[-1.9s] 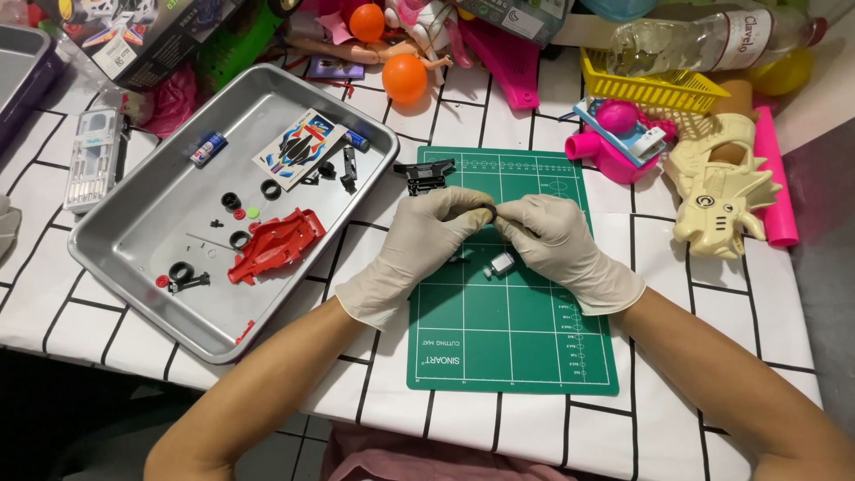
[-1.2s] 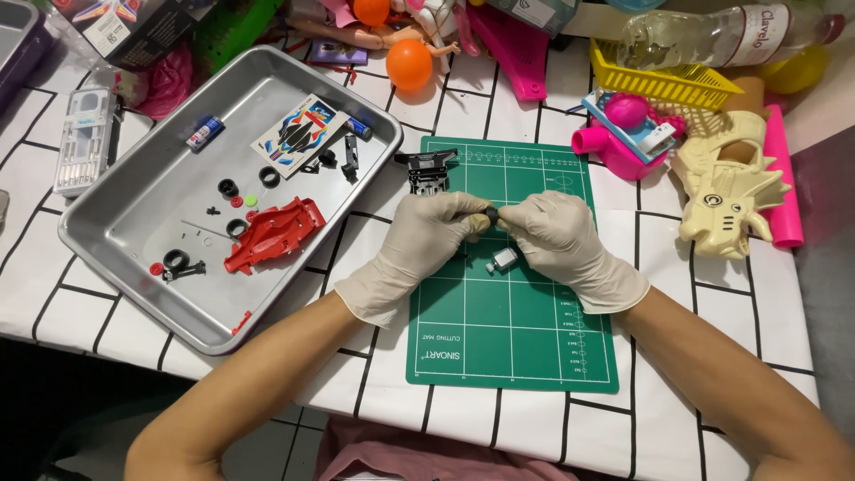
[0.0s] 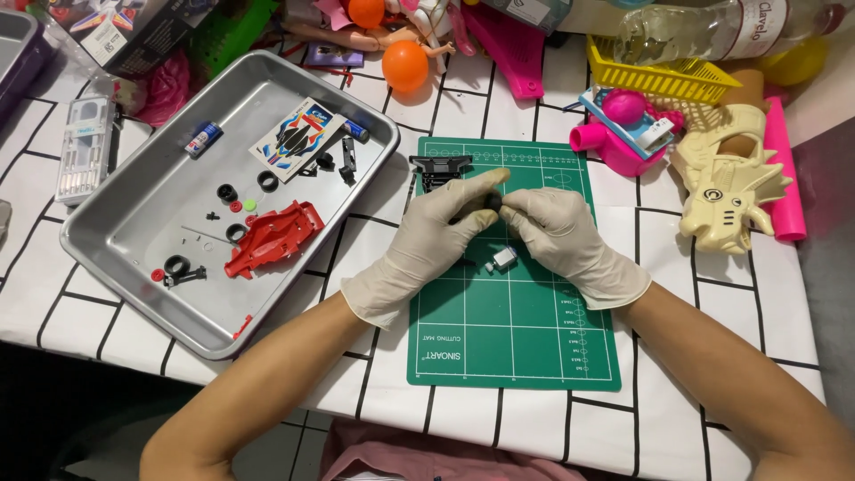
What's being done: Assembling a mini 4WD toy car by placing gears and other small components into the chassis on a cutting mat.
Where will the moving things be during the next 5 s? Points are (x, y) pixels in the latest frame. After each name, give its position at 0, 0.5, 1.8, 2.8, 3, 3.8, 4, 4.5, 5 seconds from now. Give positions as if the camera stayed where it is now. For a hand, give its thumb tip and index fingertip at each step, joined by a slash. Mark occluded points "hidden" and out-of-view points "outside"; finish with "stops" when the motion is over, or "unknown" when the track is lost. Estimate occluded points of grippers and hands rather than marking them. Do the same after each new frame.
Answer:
left hand: (501, 212)/(504, 172) (496, 215)/(496, 191) (485, 217)/(486, 195) (498, 214)/(506, 186) (485, 209)/(487, 177) (487, 213)/(491, 188) (487, 216)/(495, 187) (489, 221)/(490, 198) (488, 226)/(492, 201)

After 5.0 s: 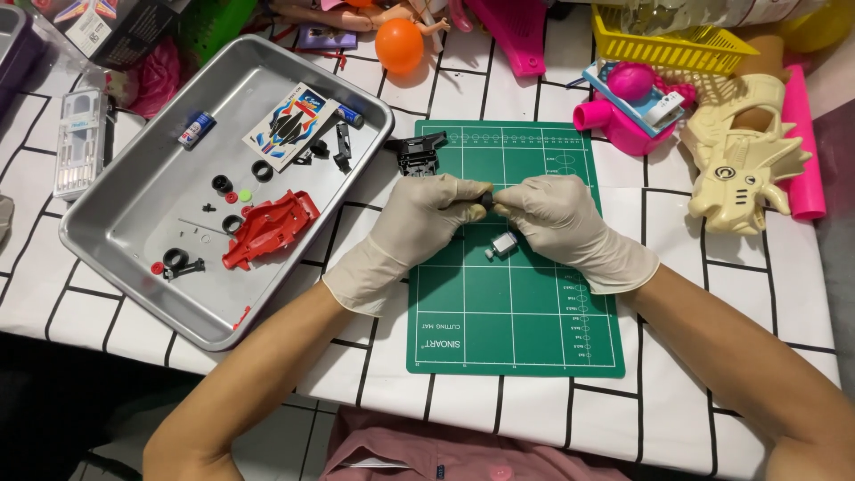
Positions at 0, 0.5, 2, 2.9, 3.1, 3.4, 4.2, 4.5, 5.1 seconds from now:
black toy wheel: (486, 199) (485, 201) (487, 204) (458, 166) (484, 185) (519, 159) (529, 156) stops
thin metal axle: hidden hidden hidden (497, 152) (509, 177) (535, 149) hidden hidden hidden
black toy car chassis: (418, 162) (418, 162) (418, 162) (418, 162) (418, 162) (418, 162) (434, 200) (455, 213) (457, 218)
left hand: (486, 210)/(489, 185) (481, 205)/(486, 191) (484, 213)/(494, 188) (467, 173)/(468, 139) (489, 194)/(492, 160) (469, 180)/(472, 142) (439, 200)/(444, 143) (474, 210)/(472, 159) (417, 175)/(421, 150)
right hand: (497, 202)/(494, 201) (501, 202)/(494, 205) (496, 206)/(489, 199) (502, 182)/(511, 136) (510, 175)/(510, 163) (529, 147)/(526, 135) (546, 140)/(555, 103) (523, 165)/(510, 157) (493, 191)/(480, 189)

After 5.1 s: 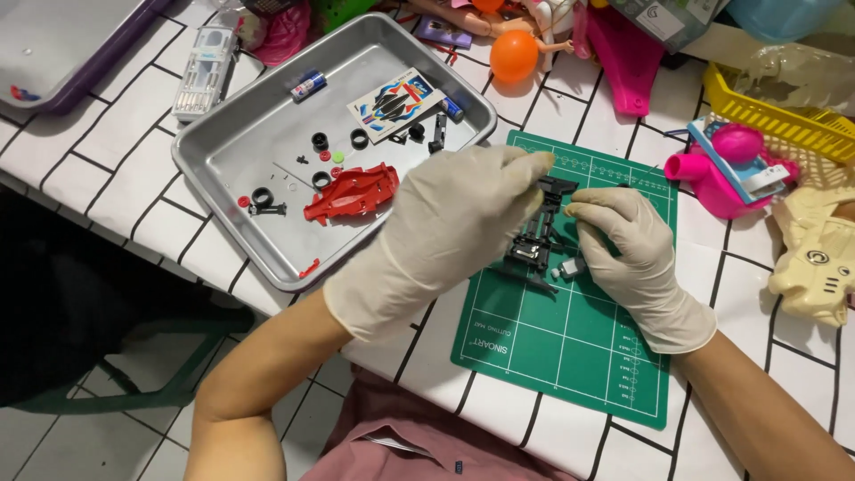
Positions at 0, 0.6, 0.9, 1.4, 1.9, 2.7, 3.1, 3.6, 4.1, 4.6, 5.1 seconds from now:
black toy wheel: (417, 132) (417, 132) (417, 132) (417, 132) (417, 132) (417, 132) (417, 132) (464, 136) (518, 140) (582, 145) (595, 169)
thin metal axle: (293, 175) hidden hidden hidden hidden (577, 232) hidden hidden hidden hidden (602, 185)
colorful sticker sheet: (395, 104) (395, 104) (395, 104) (395, 104) (395, 104) (395, 104) (413, 110) (425, 80) (401, 102) stops
left hand: (531, 176)/(543, 153) (305, 174)/(319, 157) (300, 192)/(314, 176) (301, 184)/(306, 183) (348, 111)/(352, 100) (585, 251)/(587, 227) (401, 109)/(426, 94) (429, 131)/(433, 117) (641, 174)/(631, 150) (601, 151)/(601, 131) (605, 176)/(613, 154)
right hand: (581, 213)/(570, 207) (577, 213)/(567, 212) (576, 214)/(567, 213) (582, 209)/(569, 209) (590, 208)/(576, 207) (569, 250)/(573, 231) (595, 208)/(592, 195) (596, 204)/(593, 187) (615, 192)/(603, 187) (605, 188)/(595, 177) (595, 193)/(587, 191)

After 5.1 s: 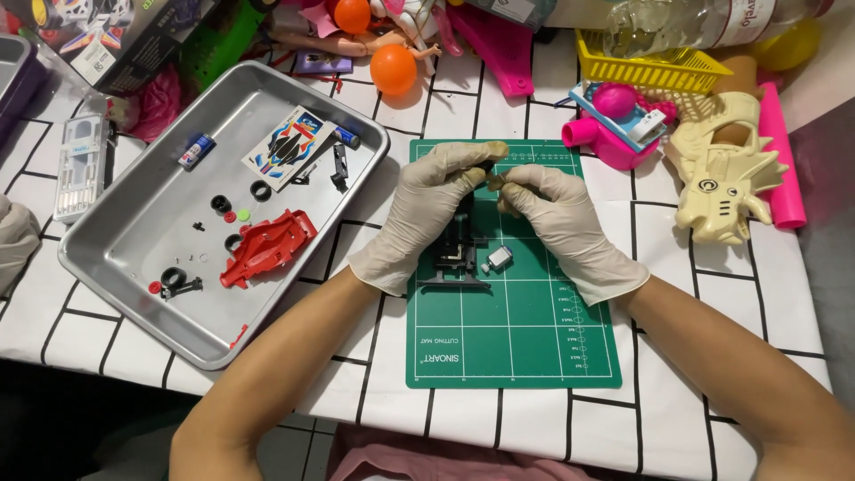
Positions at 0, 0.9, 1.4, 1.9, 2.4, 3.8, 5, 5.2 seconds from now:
black toy wheel: (486, 164) (490, 172) (491, 174) (492, 180) (494, 180) (490, 202) hidden hidden
left hand: (497, 168)/(497, 146) (495, 173)/(497, 154) (497, 173)/(497, 155) (499, 182)/(501, 164) (501, 184)/(503, 168) (486, 208)/(495, 181) (494, 216)/(494, 196) (489, 217)/(490, 201)
right hand: (500, 183)/(493, 183) (500, 188)/(492, 192) (500, 190)/(494, 193) (504, 190)/(497, 195) (504, 192)/(497, 188) (502, 213)/(496, 205) (499, 216)/(493, 217) (499, 223)/(490, 222)

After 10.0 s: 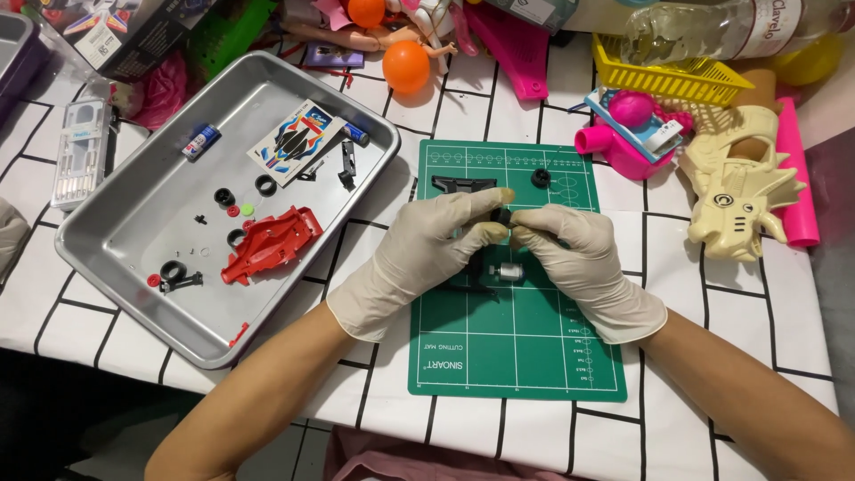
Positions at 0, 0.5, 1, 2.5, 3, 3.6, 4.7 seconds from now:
left hand: (503, 230)/(507, 191) (500, 222)/(513, 195) (500, 235)/(506, 210) (504, 234)/(506, 190) (505, 228)/(512, 200) (507, 225)/(520, 200) (500, 233)/(506, 214)

